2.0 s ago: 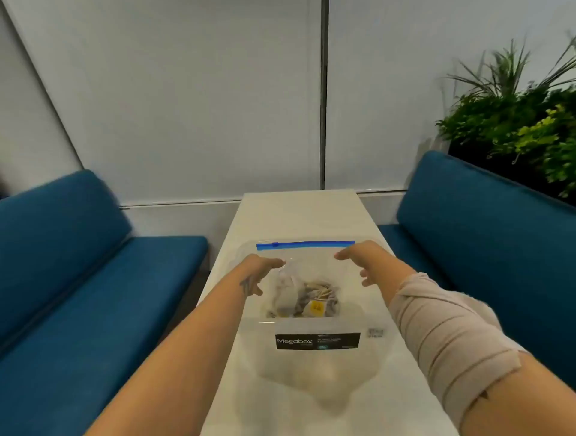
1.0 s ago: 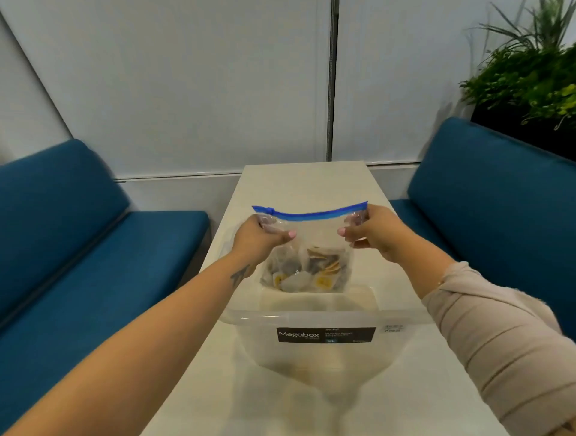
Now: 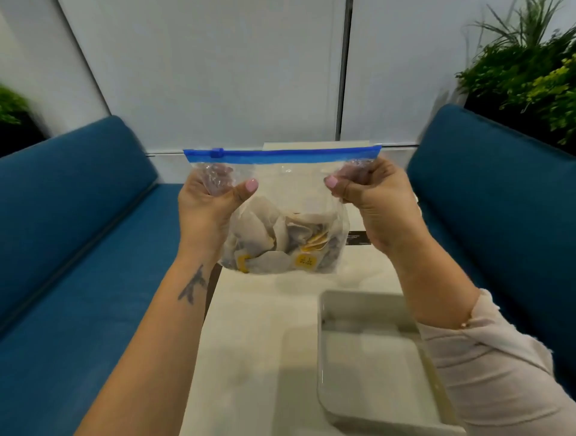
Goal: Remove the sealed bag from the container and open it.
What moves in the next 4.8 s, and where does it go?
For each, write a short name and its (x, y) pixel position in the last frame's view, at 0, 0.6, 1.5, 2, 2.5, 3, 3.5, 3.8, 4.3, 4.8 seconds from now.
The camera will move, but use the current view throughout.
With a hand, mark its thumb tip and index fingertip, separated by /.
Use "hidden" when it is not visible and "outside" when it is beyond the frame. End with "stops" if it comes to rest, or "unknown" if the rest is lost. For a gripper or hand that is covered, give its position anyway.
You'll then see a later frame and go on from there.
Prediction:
clear zip bag with blue seal: (284, 214) (247, 348) (219, 362) (229, 356) (241, 352) (242, 349) (244, 346) (243, 357) (248, 358) (262, 362)
left hand: (259, 176)/(232, 169) (229, 322)/(214, 317) (177, 306)/(182, 305) (178, 301)/(184, 307) (177, 299)/(183, 306) (179, 296)/(185, 302) (255, 294)/(265, 284) (246, 294)/(255, 281) (248, 283)/(249, 258) (236, 284)/(250, 290)
right hand: (323, 181)/(340, 169) (282, 325)/(292, 313) (179, 310)/(188, 291) (208, 303)/(215, 291) (280, 297)/(282, 296) (301, 291)/(300, 290) (302, 288)/(301, 288) (281, 266)/(278, 264) (261, 292)/(271, 271) (282, 283)/(277, 279)

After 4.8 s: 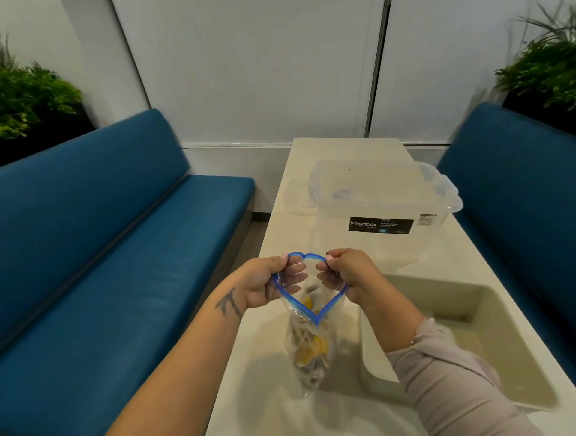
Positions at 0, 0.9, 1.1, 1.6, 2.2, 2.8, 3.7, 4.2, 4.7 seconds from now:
clear zip bag with blue seal: (311, 328) (288, 311) (286, 308) (287, 300) (290, 308) (293, 311) stops
left hand: (286, 258)/(301, 263) (267, 270)/(277, 263) (279, 277)/(275, 292) (261, 283)/(279, 280) (262, 290)/(287, 298) (261, 282)/(275, 284) (251, 283)/(264, 255) (282, 292)/(271, 266) (273, 255)/(267, 274)
right hand: (328, 260)/(324, 256) (309, 285)/(299, 279) (304, 291)/(294, 274) (308, 283)/(306, 270) (311, 285)/(315, 285) (323, 275)/(306, 279) (329, 274)/(305, 258) (309, 282)/(306, 258) (297, 256)/(299, 261)

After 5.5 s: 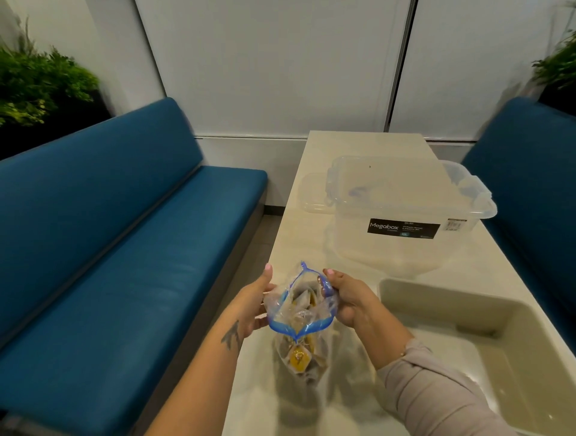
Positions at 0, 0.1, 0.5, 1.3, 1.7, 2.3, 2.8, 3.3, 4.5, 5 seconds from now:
clear zip bag with blue seal: (302, 322) (302, 320) (307, 320) (311, 322) (304, 321) (296, 334) (296, 334) (297, 338) (297, 340) (297, 333)
left hand: (275, 265)/(283, 291) (281, 273)/(278, 302) (286, 291)/(282, 314) (284, 308)/(297, 313) (268, 314)/(286, 305) (272, 321)/(283, 330) (277, 312)/(260, 301) (264, 310)/(272, 308) (292, 302)/(288, 300) (299, 325)/(295, 307)
right hand: (326, 277)/(321, 277) (326, 275)/(321, 276) (317, 269)/(327, 277) (336, 313)/(339, 313) (338, 310)/(335, 308) (328, 325)/(317, 321) (321, 321)/(319, 315) (327, 296)/(326, 298) (332, 301)/(334, 288) (338, 316)/(316, 294)

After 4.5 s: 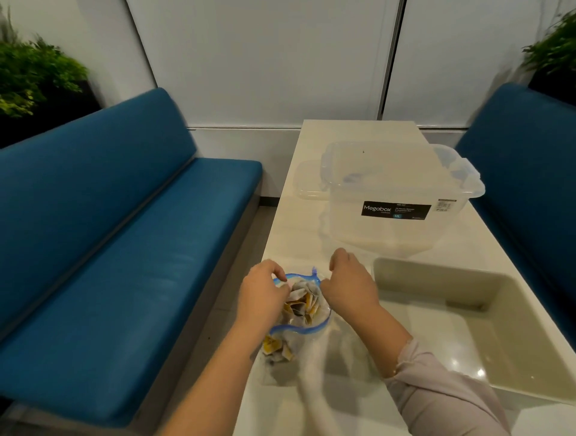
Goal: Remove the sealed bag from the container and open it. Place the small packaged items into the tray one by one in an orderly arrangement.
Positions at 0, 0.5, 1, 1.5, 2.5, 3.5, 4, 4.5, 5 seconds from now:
clear zip bag with blue seal: (295, 315) (295, 310) (298, 315) (305, 318) (341, 302) stops
tea bag with yellow tag: hidden hidden hidden (308, 304) (342, 265) (384, 292) (383, 291) (383, 289) hidden
left hand: (289, 281)/(286, 279) (297, 301)/(293, 286) (294, 310)/(295, 269) (285, 275)/(285, 276) (344, 272)/(354, 258) (382, 332)/(372, 311) (382, 333)/(370, 307) (392, 333)/(367, 309) (295, 268)/(300, 259)
right hand: (328, 278)/(329, 267) (334, 293)/(313, 274) (314, 289)/(305, 275) (327, 275)/(326, 277) (350, 253)/(347, 255) (397, 282)/(389, 280) (394, 284)/(399, 287) (394, 287)/(401, 291) (367, 258)/(364, 254)

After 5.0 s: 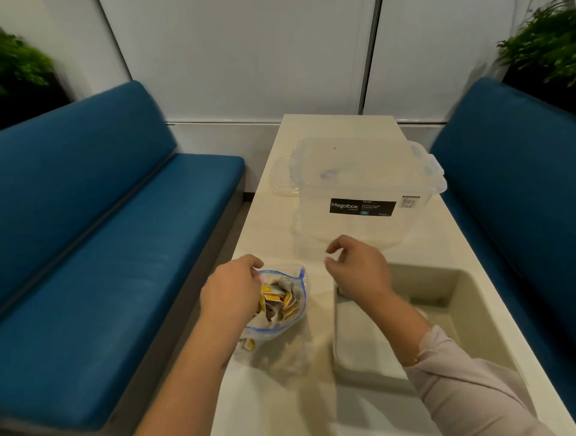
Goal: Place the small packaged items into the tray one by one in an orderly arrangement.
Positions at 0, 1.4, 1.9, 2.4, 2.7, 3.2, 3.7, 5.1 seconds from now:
tea bag with yellow tag: hidden (286, 258) (294, 235) (295, 239) (301, 243) (307, 244) (311, 236) (351, 251)
left hand: (254, 269)/(260, 259) (282, 256)/(298, 256) (291, 243)/(299, 245) (302, 251)/(308, 247) (306, 247)/(310, 245) (316, 251)/(321, 247) (308, 243)/(316, 238) (343, 273)/(342, 253)
right hand: (326, 257)/(324, 253) (292, 255)/(278, 247) (293, 255)/(308, 244) (308, 247)/(313, 249) (302, 253)/(313, 254) (307, 251)/(309, 249) (310, 249)/(310, 250) (347, 247)/(351, 245)

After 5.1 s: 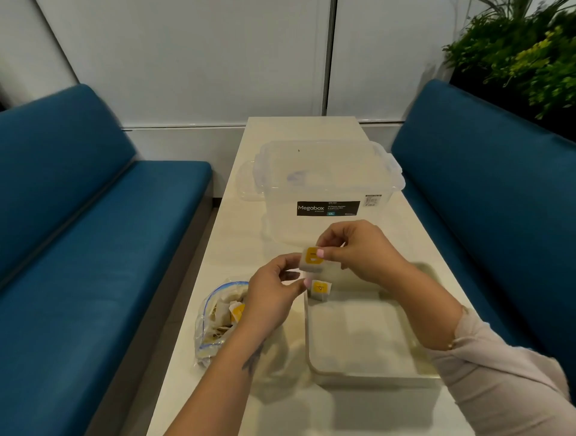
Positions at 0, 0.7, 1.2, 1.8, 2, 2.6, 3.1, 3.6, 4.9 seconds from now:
tea bag with yellow tag: (312, 259) (318, 295) (320, 293) (319, 297) stops
tea bag with yellow tag: hidden hidden hidden hidden hidden (240, 317) (241, 315) (249, 292) (323, 261)
left hand: (311, 277)/(309, 257) (311, 312)/(309, 274) (312, 313)/(311, 276) (292, 298)/(299, 273) (234, 279)/(247, 259) (223, 319)/(227, 295) (226, 321)/(227, 291) (229, 312)/(233, 288) (311, 264)/(314, 264)
right hand: (313, 251)/(316, 249) (324, 289)/(325, 289) (326, 283)/(327, 284) (332, 287)/(332, 283) (308, 271)/(312, 264) (251, 308)/(247, 308) (240, 320)/(248, 308) (254, 283)/(251, 290) (320, 260)/(324, 252)

